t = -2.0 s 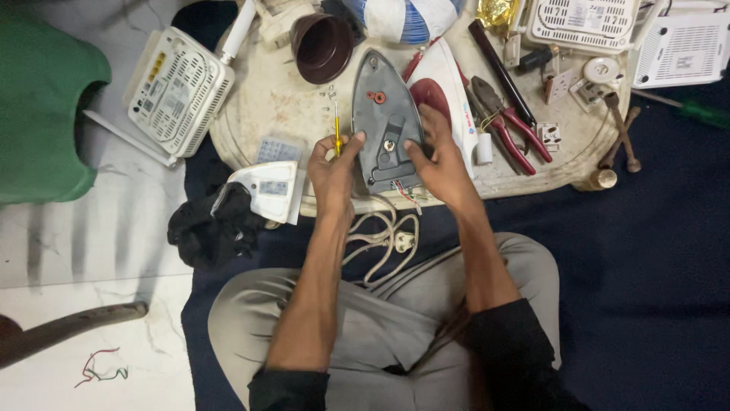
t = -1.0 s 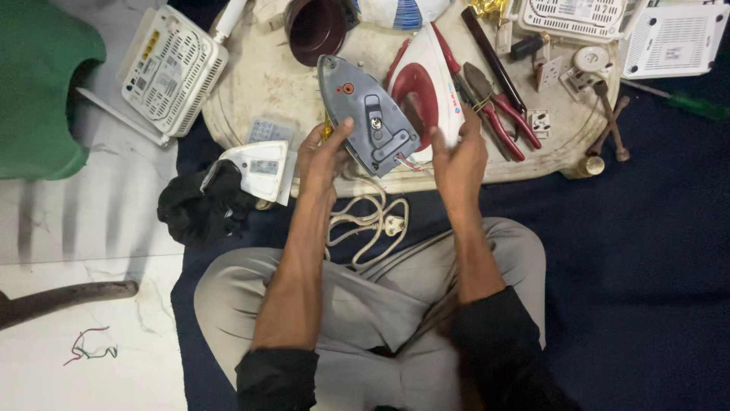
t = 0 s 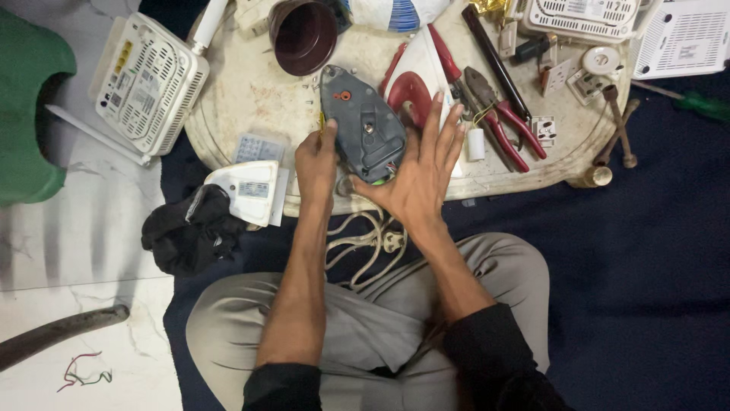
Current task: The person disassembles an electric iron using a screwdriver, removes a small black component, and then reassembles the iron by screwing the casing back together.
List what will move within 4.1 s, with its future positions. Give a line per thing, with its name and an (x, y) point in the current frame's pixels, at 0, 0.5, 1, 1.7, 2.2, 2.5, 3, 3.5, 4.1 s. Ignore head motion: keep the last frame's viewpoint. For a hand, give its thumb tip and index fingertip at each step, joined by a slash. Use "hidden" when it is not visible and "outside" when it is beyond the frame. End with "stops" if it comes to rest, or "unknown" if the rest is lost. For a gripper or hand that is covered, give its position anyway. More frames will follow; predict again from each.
grey iron base plate: (362, 123) (359, 127) (359, 127) (344, 119) (353, 121) (345, 122) (349, 115) (344, 104) (379, 109)
white and red iron casing: (421, 89) (423, 94) (422, 97) (408, 100) (417, 98) (410, 99) (423, 97) (419, 90) (430, 102)
small yellow screwdriver: (322, 120) (312, 138) (306, 167) (299, 167) stops
left hand: (332, 123)/(339, 139) (321, 130)/(319, 146) (308, 170)/(302, 170) (343, 151)/(318, 156) (348, 139)/(336, 163) (337, 139)/(335, 154) (343, 135)/(333, 146) (344, 140)/(328, 139) (366, 140)/(361, 128)
right hand: (350, 177)/(411, 121) (349, 186)/(410, 120) (347, 187)/(411, 138) (426, 153)/(446, 136) (426, 141)/(442, 124) (415, 140)/(440, 116) (424, 136)/(445, 115) (420, 124)/(442, 100) (412, 137)/(426, 104)

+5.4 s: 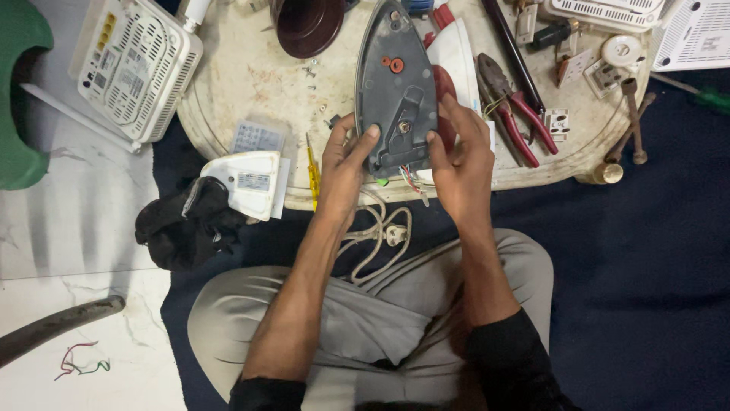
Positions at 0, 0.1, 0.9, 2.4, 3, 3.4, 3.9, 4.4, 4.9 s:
grey iron base plate: (395, 94) (393, 94) (372, 81) (317, 66) (301, 78) (300, 92) (283, 94) (288, 97) (293, 92)
white and red iron casing: (454, 89) (453, 90) (441, 99) (444, 91) (481, 73) (487, 85) (483, 86) (500, 85) (521, 73)
left hand: (374, 131)/(372, 117) (375, 129)/(373, 120) (349, 122)/(348, 110) (314, 111)/(305, 111) (324, 120)/(296, 105) (332, 126)/(297, 107) (321, 126)/(282, 111) (330, 133)/(282, 110) (344, 132)/(296, 108)
right hand: (433, 137)/(448, 95) (432, 137)/(447, 96) (472, 117)/(467, 102) (473, 112)/(459, 98) (472, 107)/(470, 112) (440, 119)/(471, 109) (426, 121)/(473, 106) (416, 131)/(482, 111) (407, 138)/(488, 114)

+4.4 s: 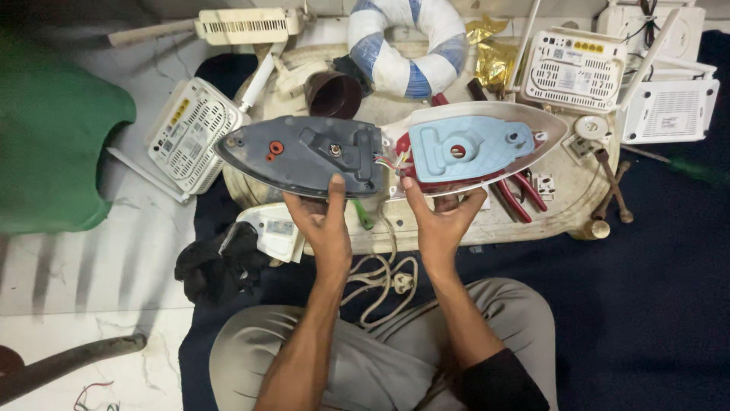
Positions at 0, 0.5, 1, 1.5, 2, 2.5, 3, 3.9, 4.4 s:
grey iron base plate: (306, 155) (310, 151) (315, 150) (315, 148) (319, 145) (324, 143) (334, 141) (334, 133) (352, 130)
white and red iron casing: (471, 146) (485, 137) (493, 136) (478, 134) (455, 129) (444, 130) (432, 128) (414, 139) (423, 137)
left hand: (337, 183)/(300, 165) (348, 181)/(311, 163) (353, 180)/(318, 162) (355, 177)/(323, 163) (357, 176)/(326, 163) (363, 175)/(339, 175) (370, 174)/(350, 174) (374, 179)/(354, 178) (382, 178)/(364, 174)
right hand: (407, 182)/(460, 166) (400, 188)/(463, 167) (393, 189)/(462, 174) (388, 198)/(441, 183) (385, 200)/(429, 178) (382, 203)/(424, 174) (383, 201)/(415, 173) (383, 198)/(407, 186) (389, 198)/(413, 186)

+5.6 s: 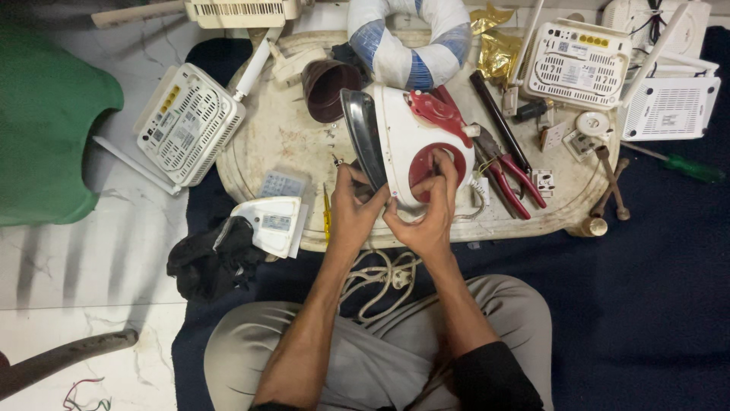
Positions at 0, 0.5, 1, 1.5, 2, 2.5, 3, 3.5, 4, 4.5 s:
grey iron base plate: (363, 138) (383, 137) (388, 138) (373, 151) (363, 150) (365, 148) (366, 145) (357, 146) (333, 140) (343, 142)
white and red iron casing: (421, 142) (444, 140) (440, 142) (427, 151) (418, 154) (420, 156) (422, 157) (412, 151) (396, 152) (398, 164)
left hand: (390, 184)/(367, 180) (401, 183)/(375, 180) (385, 173)/(379, 184) (379, 165)/(373, 150) (358, 156)/(372, 158) (358, 154)/(373, 155) (366, 156)/(380, 150) (415, 176)/(378, 147) (399, 172)/(343, 151) (397, 183)/(360, 144)
right hand: (394, 198)/(416, 190) (402, 192)/(428, 186) (402, 197)/(426, 188) (398, 207)/(422, 197) (391, 206)/(415, 197) (388, 208)/(410, 201) (388, 206)/(410, 199) (390, 208)/(409, 198) (418, 200)/(423, 194) (446, 172)/(434, 149)

